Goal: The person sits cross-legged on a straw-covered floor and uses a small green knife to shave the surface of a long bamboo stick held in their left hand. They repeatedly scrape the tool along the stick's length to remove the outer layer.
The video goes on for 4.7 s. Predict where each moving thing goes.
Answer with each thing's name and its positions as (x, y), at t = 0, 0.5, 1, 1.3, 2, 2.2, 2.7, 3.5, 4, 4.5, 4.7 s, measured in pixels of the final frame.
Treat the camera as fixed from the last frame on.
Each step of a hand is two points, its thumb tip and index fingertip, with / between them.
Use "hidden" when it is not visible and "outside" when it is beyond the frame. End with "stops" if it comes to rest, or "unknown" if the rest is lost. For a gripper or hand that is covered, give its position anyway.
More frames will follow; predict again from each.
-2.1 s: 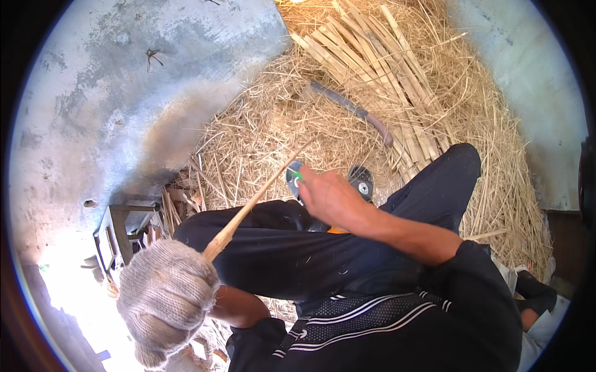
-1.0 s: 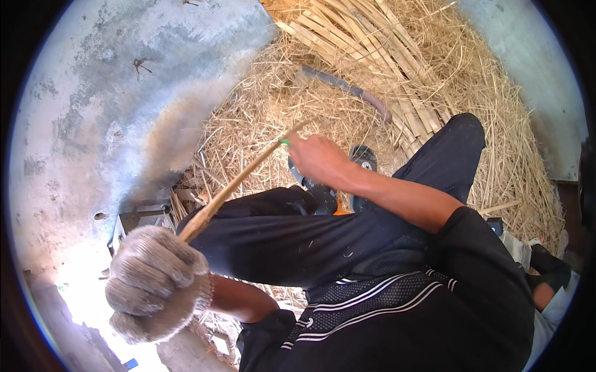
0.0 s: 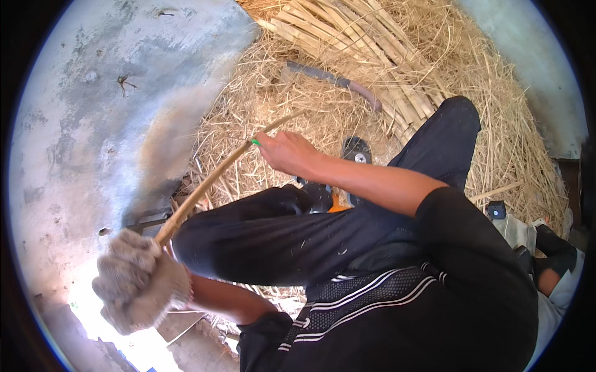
long bamboo stick: (217, 173) (224, 175) (232, 173) (221, 172) (214, 209) (206, 210) (222, 224) (239, 199) (216, 198) (203, 188) (202, 190)
small green utility knife: (255, 142) (298, 131) (356, 137) (344, 147) (259, 216) (259, 187) (266, 210) (310, 133) (279, 160) (282, 142) (258, 162)
left hand: (108, 302)/(134, 296) (92, 293)/(127, 291) (91, 294)/(131, 301) (95, 291)/(132, 291) (131, 335)/(171, 326) (117, 321)/(156, 314) (135, 351)/(184, 336) (122, 338)/(169, 327) (124, 318)/(156, 313) (101, 297)/(136, 296) (102, 297)/(134, 298)
right hand: (269, 149)/(268, 142) (308, 141)/(307, 136) (330, 126)/(330, 123) (356, 130)/(357, 129) (269, 226)/(273, 211) (266, 202)/(274, 190) (280, 213)/(285, 200) (303, 150)/(308, 144) (288, 171)/(290, 160) (282, 158)/(285, 148) (271, 165)/(273, 155)

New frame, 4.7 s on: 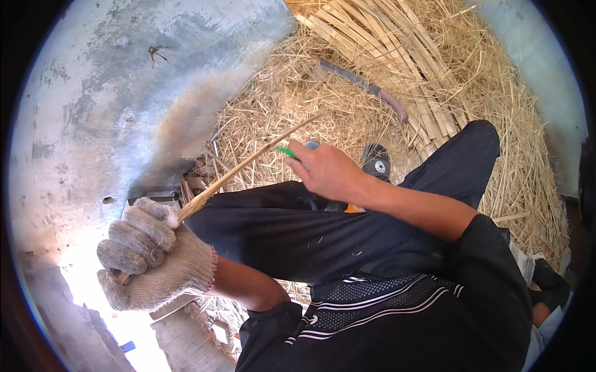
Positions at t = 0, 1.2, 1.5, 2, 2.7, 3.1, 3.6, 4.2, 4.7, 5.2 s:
long bamboo stick: (238, 167) (258, 154) (252, 160) (255, 149) (261, 151) (255, 167) (259, 194) (271, 186) (268, 189) (273, 180)
small green utility knife: (287, 153) (342, 121) (339, 123) (337, 122) (358, 112) (324, 135) (282, 197) (316, 153) (289, 179) (322, 143)
left hand: (103, 266)/(141, 271) (100, 245)/(136, 254) (101, 245)/(133, 255) (93, 249)/(130, 256) (103, 267)/(142, 271) (111, 286)/(157, 280) (136, 304)/(179, 300) (120, 281)/(172, 285) (123, 284)/(174, 289) (121, 285)/(170, 284)
right hand: (299, 157)/(303, 148) (349, 125)/(349, 120) (346, 130)/(348, 126) (335, 127)/(339, 133) (365, 118)/(369, 114) (330, 148)/(330, 139) (294, 211)/(304, 196) (312, 173)/(320, 162) (305, 182)/(311, 168) (319, 156)/(330, 149)

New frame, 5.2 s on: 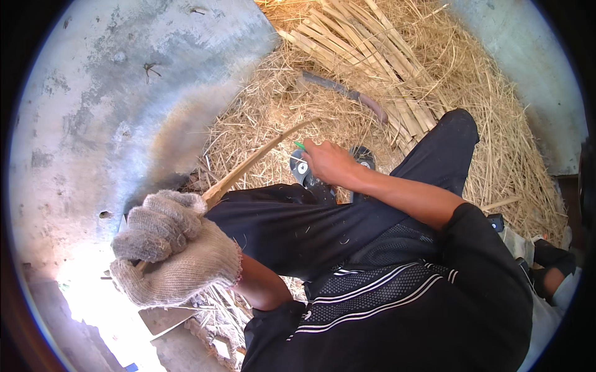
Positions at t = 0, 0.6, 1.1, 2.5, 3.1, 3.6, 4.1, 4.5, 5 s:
long bamboo stick: (250, 162) (240, 171) (243, 165) (245, 168) (247, 143) (245, 151) (247, 149) (247, 151) (229, 159)
small green utility knife: (300, 146) (246, 179) (297, 146) (278, 160) (298, 134) (276, 134) (313, 131) (307, 135) (269, 149)
left hand: (120, 255)/(164, 256) (110, 251)/(149, 260) (117, 243)/(156, 257) (115, 238)/(157, 251) (107, 208)/(141, 235) (109, 222)/(140, 249) (104, 236)/(141, 252) (110, 243)/(145, 256) (102, 227)/(126, 243)
right hand: (298, 158)/(308, 152) (259, 188)/(265, 174) (291, 158)/(298, 149) (281, 172)/(289, 163) (293, 147)/(297, 142) (284, 146)/(288, 142) (315, 143)/(320, 139) (303, 141)/(309, 139) (272, 154)/(275, 146)

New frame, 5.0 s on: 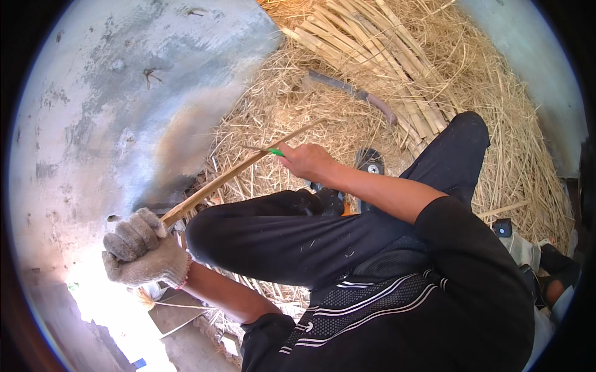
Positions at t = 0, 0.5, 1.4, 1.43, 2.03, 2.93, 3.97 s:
long bamboo stick: (233, 172) (232, 171) (243, 152) (246, 149) (246, 141) (246, 149) (246, 147)
small green utility knife: (277, 153) (268, 165) (279, 144) (289, 139) (322, 140) (311, 134) (332, 117)
left hand: (108, 247)/(133, 261) (108, 249)/(134, 261) (84, 222)/(122, 244) (83, 221)/(122, 243) (82, 215)/(118, 239) (88, 228)/(123, 247) (92, 221)/(114, 242)
right hand: (280, 159)/(283, 149) (275, 168)/(279, 157) (292, 153)/(295, 145) (301, 152)/(305, 146) (320, 157)/(329, 153) (308, 145)/(314, 142) (331, 133)/(331, 129)

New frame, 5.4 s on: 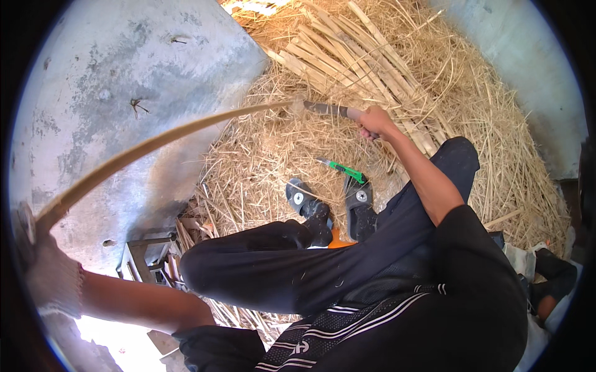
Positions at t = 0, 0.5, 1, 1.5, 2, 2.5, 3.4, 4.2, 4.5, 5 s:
long bamboo stick: hidden (174, 114) (196, 88) (193, 89) (187, 109) (183, 116) (182, 103) (208, 57) (203, 66) (199, 75)
machete with wooden handle: (343, 112) (366, 108) (356, 113) (305, 124) (302, 136) (288, 134) (298, 127) (315, 116) (303, 115) (309, 124)
right hand: (356, 120)/(363, 127) (394, 125)/(394, 134) (364, 156)/(370, 149) (316, 136)/(325, 150) (318, 137)/(329, 150) (307, 136)/(322, 149) (314, 124)/(319, 148) (327, 126)/(329, 147) (316, 123)/(328, 142) (320, 132)/(332, 144)

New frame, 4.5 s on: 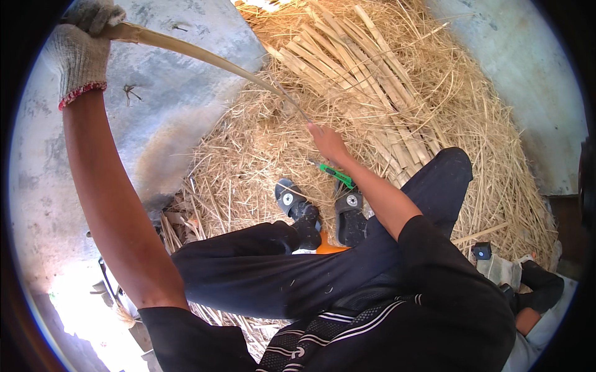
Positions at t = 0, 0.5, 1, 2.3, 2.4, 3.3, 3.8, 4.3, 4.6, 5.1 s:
long bamboo stick: (205, 56) (200, 65) (196, 67) (167, 127) (160, 136) (145, 185) (176, 208) (184, 208) (190, 225) (190, 217)
small green utility knife: (336, 174) (336, 174) (336, 174) (330, 167) (329, 170) (214, 167) (198, 237) (187, 266) (215, 238) (245, 199)
machete with wooden handle: (305, 116) (308, 126) (321, 128) (337, 156) stops
right hand: (311, 125)/(321, 145) (314, 134)/(324, 148) (331, 143)/(339, 149) (339, 175)/(343, 170) (338, 178)/(341, 173) (259, 158)/(267, 151) (234, 221)/(248, 204) (220, 234)/(235, 219) (243, 216)/(256, 206) (256, 181)/(271, 174)

